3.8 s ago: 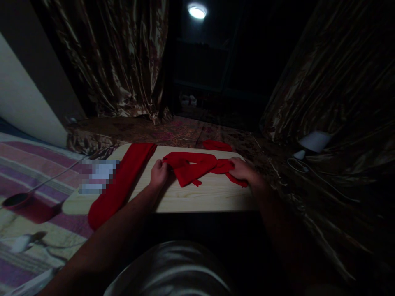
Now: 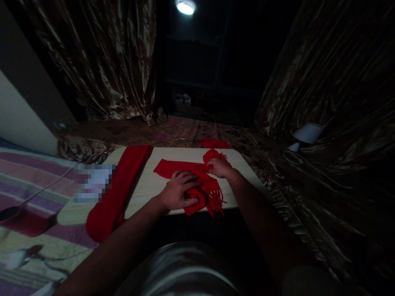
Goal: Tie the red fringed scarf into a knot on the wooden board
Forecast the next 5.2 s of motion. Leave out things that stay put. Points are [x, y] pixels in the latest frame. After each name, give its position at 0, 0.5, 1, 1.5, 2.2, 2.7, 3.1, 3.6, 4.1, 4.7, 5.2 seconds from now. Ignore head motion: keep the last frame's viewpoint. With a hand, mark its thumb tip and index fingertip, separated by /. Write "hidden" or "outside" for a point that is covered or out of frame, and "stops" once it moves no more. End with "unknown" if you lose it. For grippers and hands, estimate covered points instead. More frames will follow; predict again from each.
red fringed scarf: [199, 176] [196, 170] [193, 165] [197, 161] [195, 180] [192, 181] [191, 184] [200, 172] [194, 179] [195, 181] [194, 183]

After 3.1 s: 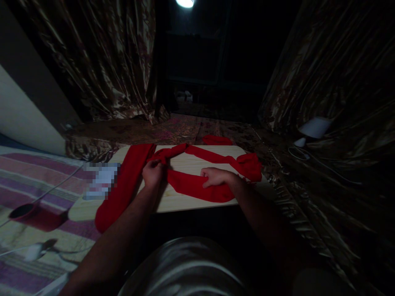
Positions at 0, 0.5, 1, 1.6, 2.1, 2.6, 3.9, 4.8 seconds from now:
red fringed scarf: [195, 182] [204, 169] [197, 176] [198, 178] stops
left hand: [162, 164]/[160, 161] [159, 148]/[151, 142] [158, 152]/[149, 147] [163, 160]/[155, 151] [166, 161]/[155, 149] [184, 178]/[189, 176] [188, 176]/[189, 175] [190, 179]/[194, 178]
right hand: [206, 187]/[203, 180] [217, 177]/[214, 173] [212, 194]/[204, 190] [205, 165]/[202, 164] [210, 180]/[208, 180] [213, 193]/[215, 191] [222, 189]/[219, 187] [221, 195]/[215, 189]

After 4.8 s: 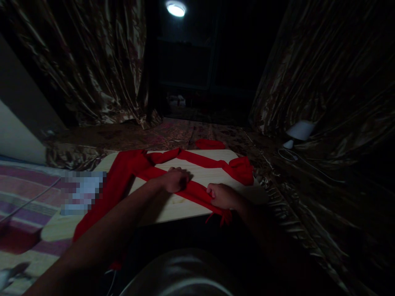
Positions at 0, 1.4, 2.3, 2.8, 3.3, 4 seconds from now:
left hand: [182, 185]/[186, 184] [174, 189]/[178, 188] [178, 186]/[177, 183] [178, 183]/[178, 184] [175, 186]/[178, 179] [175, 185]/[178, 182]
right hand: [214, 201]/[208, 195] [212, 212]/[211, 208] [234, 212]/[234, 207] [211, 195]/[209, 190] [211, 201]/[210, 192] [219, 207]/[212, 200]

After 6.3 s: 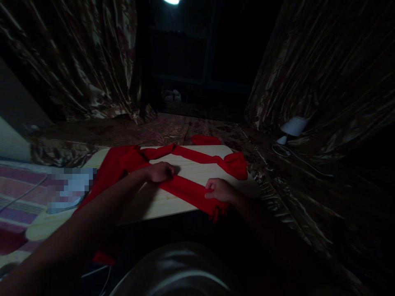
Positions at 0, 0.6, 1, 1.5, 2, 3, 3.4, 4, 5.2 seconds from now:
red fringed scarf: [186, 185] [186, 187] [186, 188] [186, 188] [185, 187] [179, 181] [180, 181] [175, 177] [170, 169]
left hand: [168, 180]/[171, 179] [170, 179]/[170, 177] [170, 179]/[170, 180] [172, 181]/[171, 180] [179, 180]/[177, 176] [168, 176]/[156, 164] [168, 177]/[162, 162] [160, 168]/[146, 158] [154, 151]/[150, 150]
right hand: [206, 198]/[206, 191] [204, 193]/[205, 193] [206, 196]/[209, 198] [204, 195]/[209, 201] [203, 193]/[199, 193] [196, 166]/[198, 157] [214, 162]/[218, 156] [197, 162]/[195, 154] [188, 136]/[189, 138]

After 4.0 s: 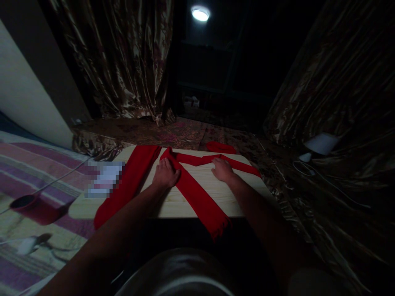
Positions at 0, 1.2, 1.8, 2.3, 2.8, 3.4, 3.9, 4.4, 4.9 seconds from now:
red fringed scarf: [190, 181] [186, 172] [181, 174] [183, 173] [185, 175] [182, 175] stops
left hand: [178, 170]/[166, 159] [173, 153]/[169, 152] [169, 149]/[169, 152] [171, 148]/[171, 150] [173, 155]/[170, 150] [172, 154]/[168, 145] [170, 151]/[167, 144] [174, 152]/[175, 145] [177, 155]/[180, 152]
right hand: [213, 169]/[212, 160] [207, 142]/[208, 145] unknown

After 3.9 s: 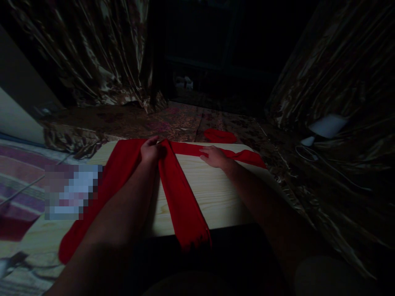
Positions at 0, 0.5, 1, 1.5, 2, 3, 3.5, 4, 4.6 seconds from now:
left hand: [161, 146]/[158, 137] [167, 146]/[168, 138] [170, 150]/[174, 146] [161, 147]/[158, 138] [163, 151]/[164, 143] [169, 150]/[171, 147] [168, 149]/[170, 146] [170, 149]/[171, 148] [170, 149]/[171, 150]
right hand: [201, 156]/[199, 150] [207, 155]/[204, 150] [208, 156]/[205, 151] [195, 160]/[192, 158] [183, 167]/[181, 168] [185, 180]/[184, 178] [188, 181]/[183, 181] [190, 182]/[185, 182] [190, 202]/[185, 196]

